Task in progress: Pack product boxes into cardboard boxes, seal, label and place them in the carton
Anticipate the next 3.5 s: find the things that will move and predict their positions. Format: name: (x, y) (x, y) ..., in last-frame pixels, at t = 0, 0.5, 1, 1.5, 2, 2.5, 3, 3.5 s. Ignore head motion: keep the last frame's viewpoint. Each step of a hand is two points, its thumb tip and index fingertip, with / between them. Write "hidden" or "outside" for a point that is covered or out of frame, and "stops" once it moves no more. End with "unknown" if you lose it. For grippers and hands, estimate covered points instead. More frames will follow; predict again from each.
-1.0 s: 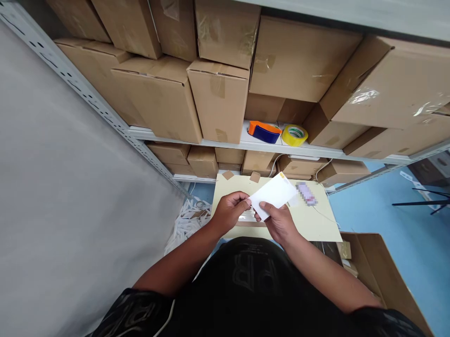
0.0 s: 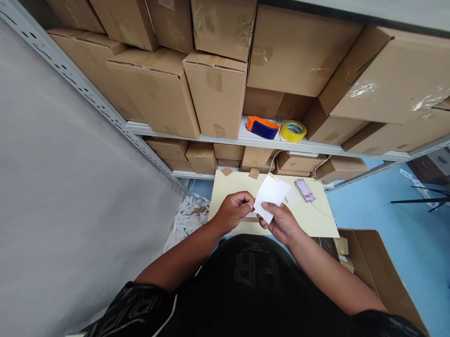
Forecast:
white shipping label: (271, 197) (249, 212) (242, 206) (246, 192) (250, 203) (250, 207) (249, 207) (246, 205)
white label backing paper: hidden hidden (211, 216) (158, 230) hidden hidden hidden hidden
small taped cardboard box: (250, 216) (250, 216) (250, 216) (250, 216) (250, 216) (250, 216) (250, 216) (246, 207)
left hand: (253, 206)/(252, 208) (249, 204)/(249, 208) (196, 221)/(196, 224) (167, 236)/(168, 238) (197, 205)/(194, 213) (239, 203)/(234, 205) (239, 205)/(236, 209) (235, 203)/(230, 197)
right hand: (260, 202)/(258, 204) (250, 204)/(249, 208) (253, 195)/(252, 199) (263, 195)/(263, 198) (267, 210)/(264, 211) (268, 215)/(264, 216) (263, 218)/(257, 215) (258, 214)/(255, 212)

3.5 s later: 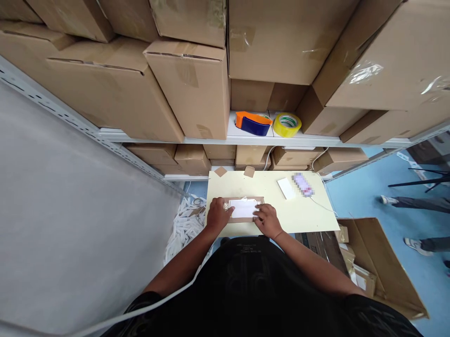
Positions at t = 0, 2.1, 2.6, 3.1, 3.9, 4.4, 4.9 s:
white shipping label: (243, 209) (448, 256) hidden hidden hidden hidden hidden
small taped cardboard box: (243, 210) (446, 257) outside hidden hidden hidden hidden
left hand: (231, 207)/(226, 201) outside/(438, 228) (403, 226)/(389, 226) (323, 271)/(314, 263) outside outside outside
right hand: (256, 217)/(253, 215) outside unknown

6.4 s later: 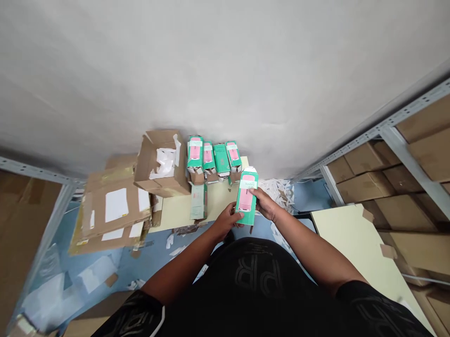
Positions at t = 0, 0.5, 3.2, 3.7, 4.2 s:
green product box: (247, 197) (309, 221) (386, 251) (401, 263) (401, 263)
pink tumbler: hidden hidden (409, 254) outside outside
left hand: (245, 213)/(244, 204) (293, 227)/(293, 223) (407, 258)/(408, 251) outside outside
right hand: (249, 190)/(247, 189) (319, 217)/(314, 213) (377, 250)/(387, 247) (420, 267)/(436, 262) (444, 269)/(438, 262)

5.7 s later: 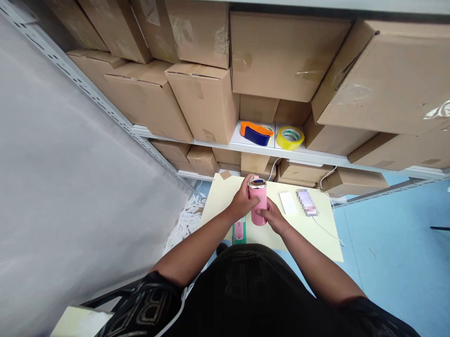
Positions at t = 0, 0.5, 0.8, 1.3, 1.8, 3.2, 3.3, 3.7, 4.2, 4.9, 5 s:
green product box: (239, 231) (239, 231) (239, 231) (239, 231) (239, 231) (239, 231) (239, 231) (241, 226) (241, 221) (243, 211) (243, 212)
pink tumbler: (258, 202) (270, 204) (264, 206) (243, 209) (239, 214) (252, 214) (257, 212) (269, 213) (270, 216) (258, 218) (258, 217)
left hand: (262, 198)/(252, 174) (271, 195)/(264, 182) (272, 197)/(261, 184) (245, 199)/(243, 186) (245, 207)/(236, 192) (248, 212)/(253, 208) (242, 218)/(245, 212) (236, 254)/(242, 233) (237, 242)/(241, 224) (240, 219)/(241, 212) (240, 219)/(242, 214)
right hand: (256, 209)/(254, 198) (273, 212)/(265, 203) (266, 216)/(263, 204) (244, 224)/(246, 213) (237, 227)/(245, 213) (257, 201)/(256, 192) (263, 201)/(264, 191) (274, 203)/(277, 195) (275, 207)/(278, 199) (266, 214)/(270, 203) (265, 214)/(271, 203)

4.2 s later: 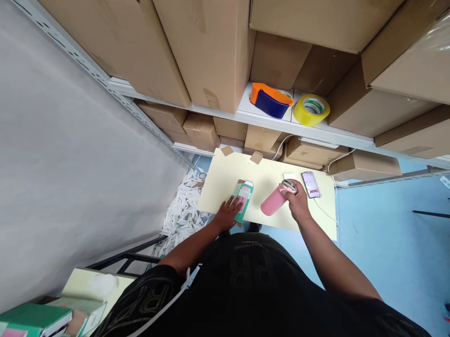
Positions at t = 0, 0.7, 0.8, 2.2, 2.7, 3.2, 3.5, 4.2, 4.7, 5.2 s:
green product box: (242, 200) (246, 191) (246, 192) (251, 194) (251, 196) (248, 193) (237, 177) (226, 160) stops
pink tumbler: (276, 198) (265, 201) (265, 200) (252, 194) hidden hidden hidden hidden hidden hidden
left hand: (237, 220)/(242, 203) (243, 199)/(244, 192) (243, 199)/(244, 194) (248, 203)/(246, 182) (248, 206)/(250, 194) (245, 199)/(243, 187) (233, 184)/(232, 173) (224, 169)/(219, 157) (215, 196)/(216, 192) (213, 210)/(216, 205)
right hand: (283, 190)/(286, 181) (275, 197)/(279, 186) (274, 198)/(280, 186) (258, 210)/(260, 190) (258, 194)/(263, 190) (257, 192)/(256, 190) (244, 174)/(243, 174) (229, 158)/(232, 158) (255, 189)/(254, 190) (274, 115)/(277, 104)

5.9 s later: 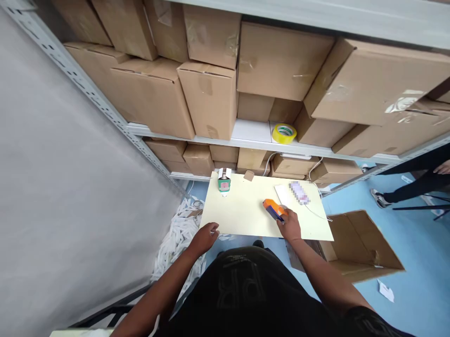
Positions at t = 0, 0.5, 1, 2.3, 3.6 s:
left hand: (217, 232)/(219, 228) (240, 240)/(239, 237) (247, 274)/(243, 265) outside unknown
right hand: (278, 218)/(278, 216) (287, 225)/(285, 219) unknown

